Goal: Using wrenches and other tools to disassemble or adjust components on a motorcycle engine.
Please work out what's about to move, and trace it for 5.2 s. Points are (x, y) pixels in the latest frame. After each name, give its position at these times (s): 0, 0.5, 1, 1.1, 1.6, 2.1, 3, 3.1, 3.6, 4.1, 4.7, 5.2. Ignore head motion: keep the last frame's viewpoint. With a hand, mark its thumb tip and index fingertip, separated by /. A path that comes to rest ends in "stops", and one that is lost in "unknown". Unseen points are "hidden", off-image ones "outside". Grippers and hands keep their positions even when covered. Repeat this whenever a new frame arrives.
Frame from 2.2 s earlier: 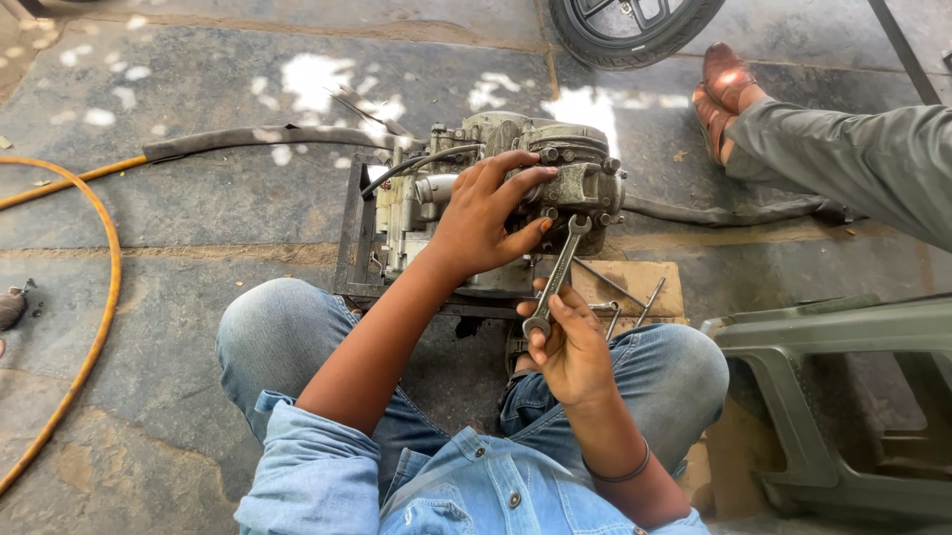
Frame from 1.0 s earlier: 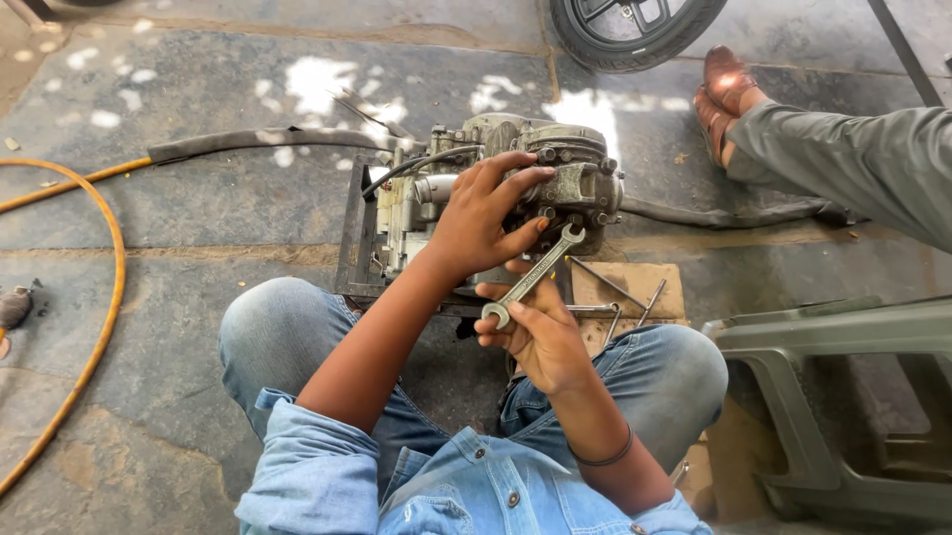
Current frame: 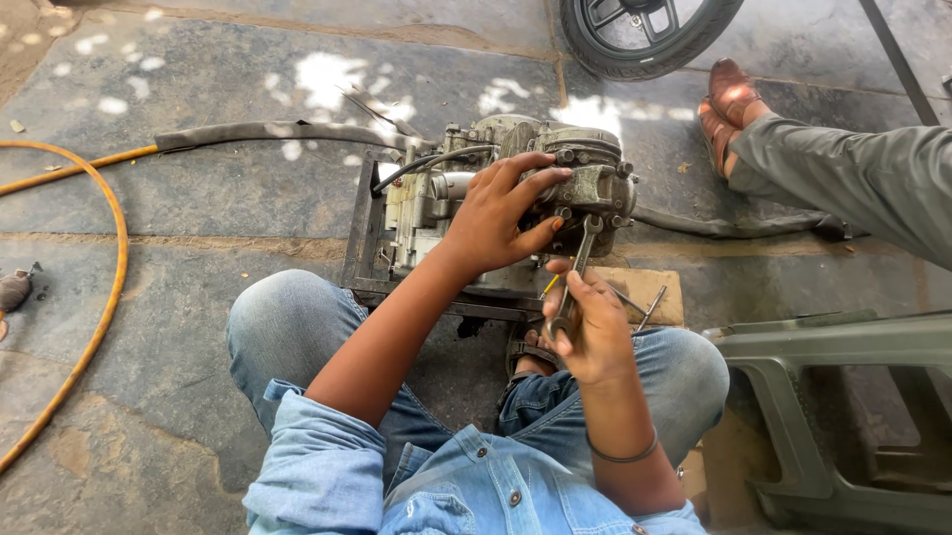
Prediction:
steel open-ended wrench: (576, 275) (713, 268) (563, 264) (553, 269) (610, 269) (697, 302) (680, 270) (680, 270) (667, 274) (663, 279) stops
left hand: (554, 225)/(563, 170) (553, 226)/(562, 173) (554, 224)/(562, 171) (554, 225)/(562, 172) (553, 226)/(562, 172) (554, 229)/(563, 176) (593, 254)/(596, 239) (594, 250)/(603, 234) (597, 251)/(605, 233) (596, 250)/(600, 239) (598, 253)/(608, 236) (606, 248)/(611, 234)
right hand: (581, 273)/(557, 267) (705, 274)/(691, 276) (560, 275)/(542, 258) (556, 275)/(537, 260) (618, 272)/(599, 278) (687, 322)/(659, 319) (681, 281)/(657, 282) (680, 284)/(658, 284) (669, 284)/(646, 287) (666, 286)/(644, 292) stops

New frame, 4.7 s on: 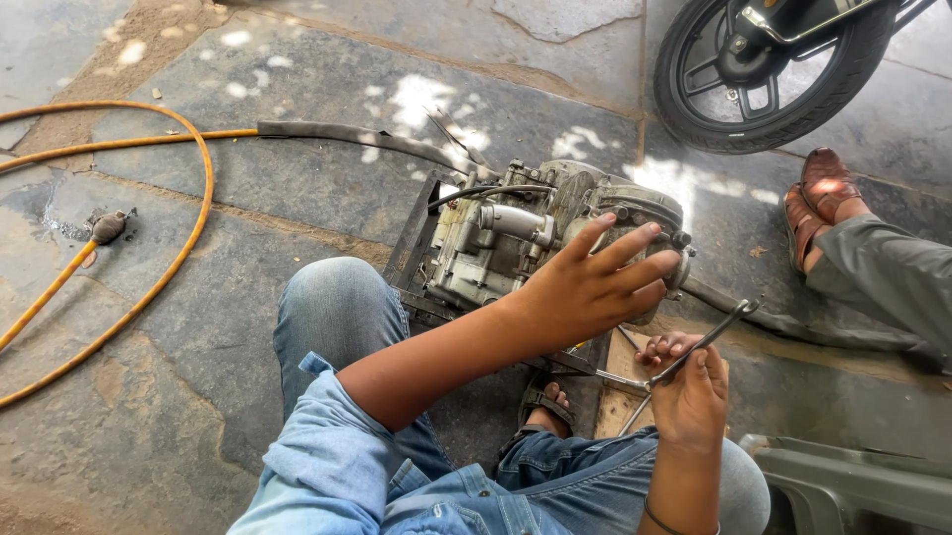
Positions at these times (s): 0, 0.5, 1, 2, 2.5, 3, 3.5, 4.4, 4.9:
left hand: (635, 300)/(649, 285) (645, 297)/(652, 283) (644, 311)/(653, 289) (629, 309)/(646, 285) (634, 301)/(646, 277) (632, 303)/(644, 286) (638, 308)/(650, 289) (638, 298)/(648, 286) (626, 295)/(624, 287)

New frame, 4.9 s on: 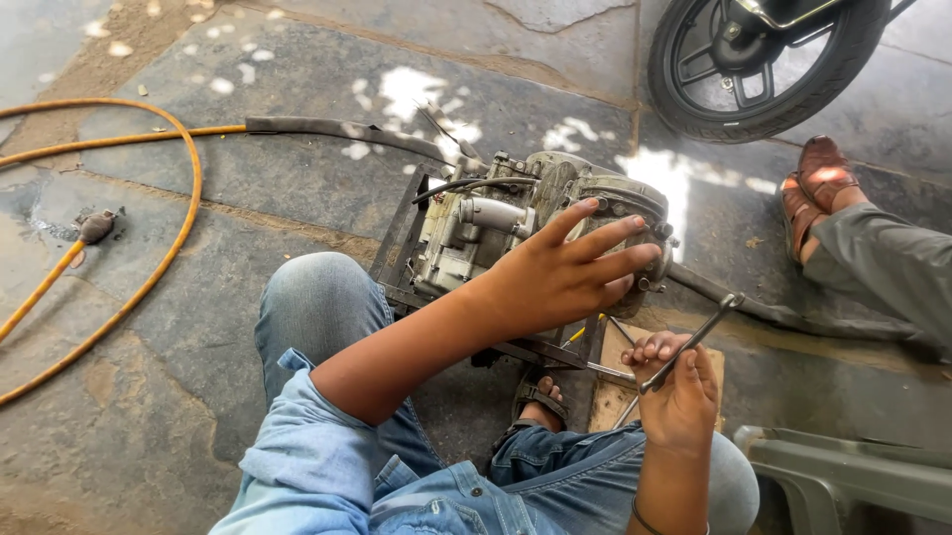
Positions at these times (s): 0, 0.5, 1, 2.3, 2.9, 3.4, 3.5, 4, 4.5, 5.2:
steel open-ended wrench: (689, 343) (677, 333) (675, 337) (665, 337) (658, 332) (653, 328) (652, 326) (656, 330) (654, 333) (662, 339)
left hand: (614, 287)/(613, 278) (615, 293)/(627, 271) (614, 297)/(622, 279) (621, 293)/(629, 281) (625, 294)/(643, 279) (628, 294)/(638, 280) (631, 298)/(641, 278) (626, 294)/(634, 277) (630, 300)/(647, 278) (633, 295)/(644, 277)
right hand: (694, 352)/(667, 356) (681, 342)/(656, 348) (679, 345)/(655, 350) (671, 346)/(646, 353) (662, 340)/(638, 347) (657, 335)/(635, 342) (656, 333)/(634, 339) (659, 339)/(637, 347) (657, 338)/(637, 344) (662, 349)/(638, 355)

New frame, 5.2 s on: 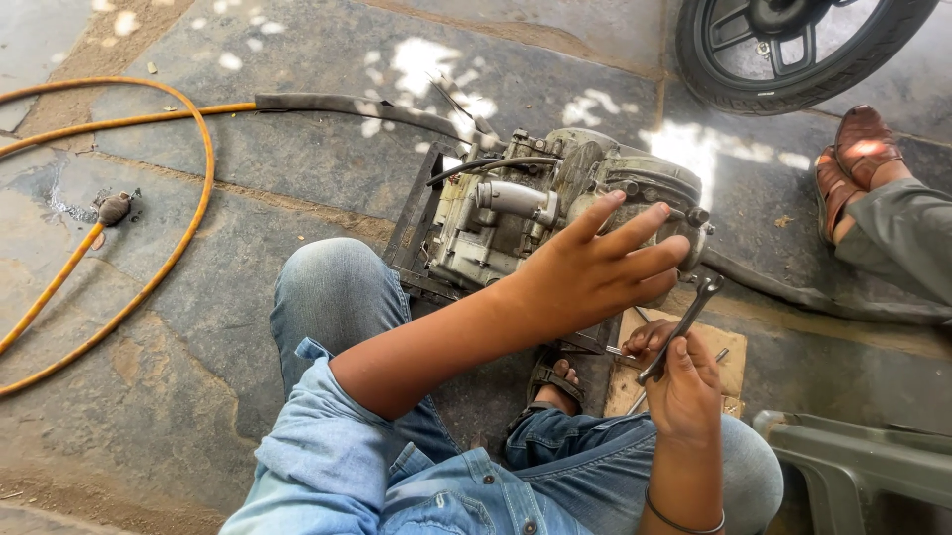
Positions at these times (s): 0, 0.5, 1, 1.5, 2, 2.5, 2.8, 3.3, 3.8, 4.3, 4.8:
steel open-ended wrench: (681, 327) (680, 324) (685, 318) (648, 316) (547, 281) (663, 377) (659, 368) (672, 314) (628, 309) (665, 323) (669, 320)
left hand: (655, 282)/(668, 264) (654, 283)/(669, 261) (647, 286)/(649, 211) (616, 265)/(625, 203) (592, 188)/(593, 159) (633, 274)/(616, 177) (619, 269)/(626, 187) (616, 265)/(626, 180) (616, 262)/(621, 174) stops
right hand: (681, 338)/(655, 344) (682, 333)/(655, 340) (686, 321)/(691, 297) (658, 319)/(660, 297) (569, 272)/(544, 266) (672, 370)/(656, 350) (665, 364)/(656, 342) (671, 317)/(674, 290) (623, 314)/(648, 288) (672, 326)/(678, 304) (665, 303)/(661, 306)

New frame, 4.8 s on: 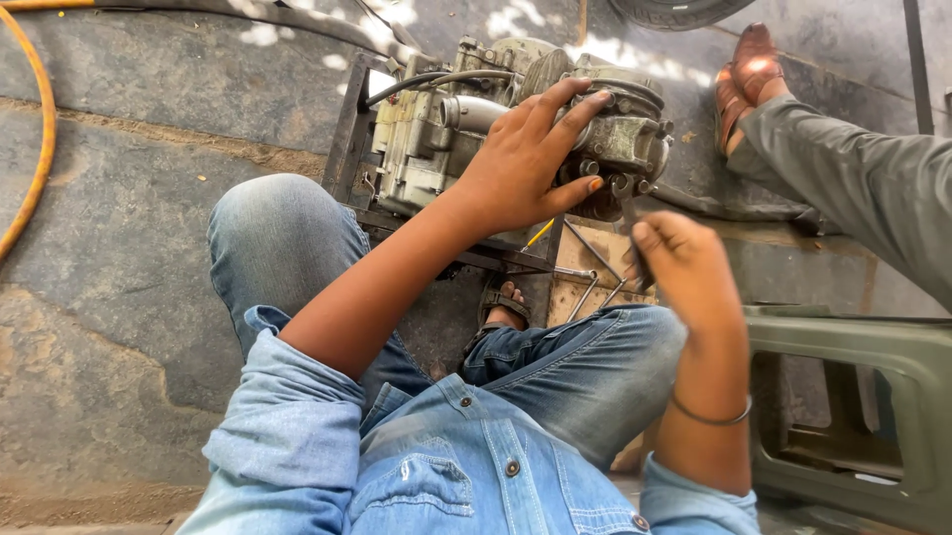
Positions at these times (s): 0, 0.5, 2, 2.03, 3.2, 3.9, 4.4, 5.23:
steel open-ended wrench: (637, 245) (633, 258) (535, 324) (552, 325) (664, 219) (604, 241) (622, 226) (700, 239)
left hand: (595, 184)/(598, 90) (593, 185)/(591, 92) (585, 182)/(586, 104) (586, 182)/(587, 103) (580, 187)/(591, 106) (579, 191)/(590, 112) (579, 188)/(590, 110) (577, 196)/(592, 109)
right hand: (634, 229)/(628, 232) (633, 264)/(625, 248) (541, 334)/(536, 295) (538, 339)/(531, 310) (701, 234)/(696, 228) (572, 250)/(595, 258) (603, 232)/(629, 235) (744, 249)/(749, 234)

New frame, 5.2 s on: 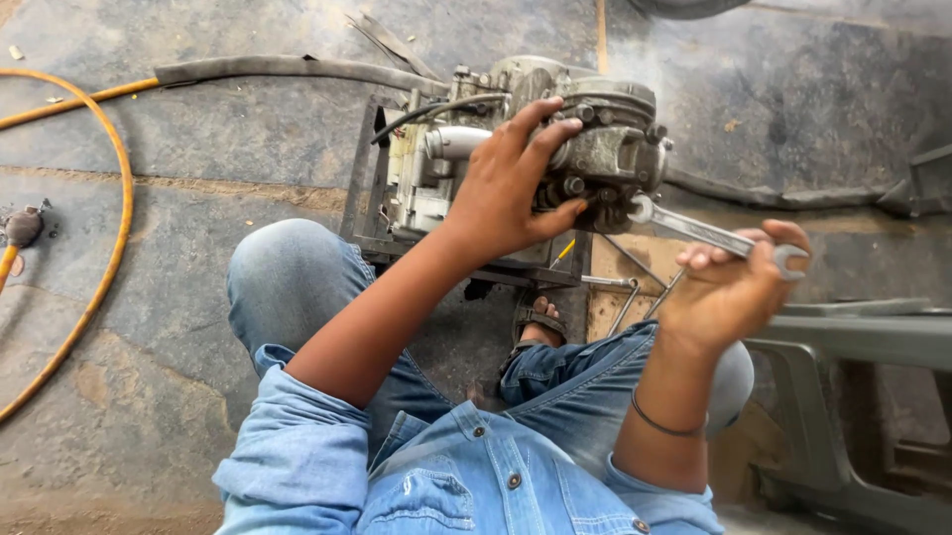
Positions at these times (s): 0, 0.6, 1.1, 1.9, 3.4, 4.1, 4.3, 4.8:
steel open-ended wrench: (717, 238) (670, 226) (648, 272) (523, 175) (651, 274) (700, 244) (693, 235) (671, 245)
left hand: (573, 207)/(571, 118) (577, 212)/(577, 123) (585, 215)/(578, 128) (572, 212)/(585, 135) (620, 315)/(645, 283) (605, 232)/(629, 203) (580, 206)/(589, 152) (570, 207)/(583, 151)
right hand: (769, 244)/(773, 228) (712, 235)/(706, 230) (654, 295)/(676, 298) (511, 170)/(518, 162) (702, 247)/(673, 257) (762, 257)/(742, 251) (752, 245)/(732, 241) (717, 249)/(707, 265)

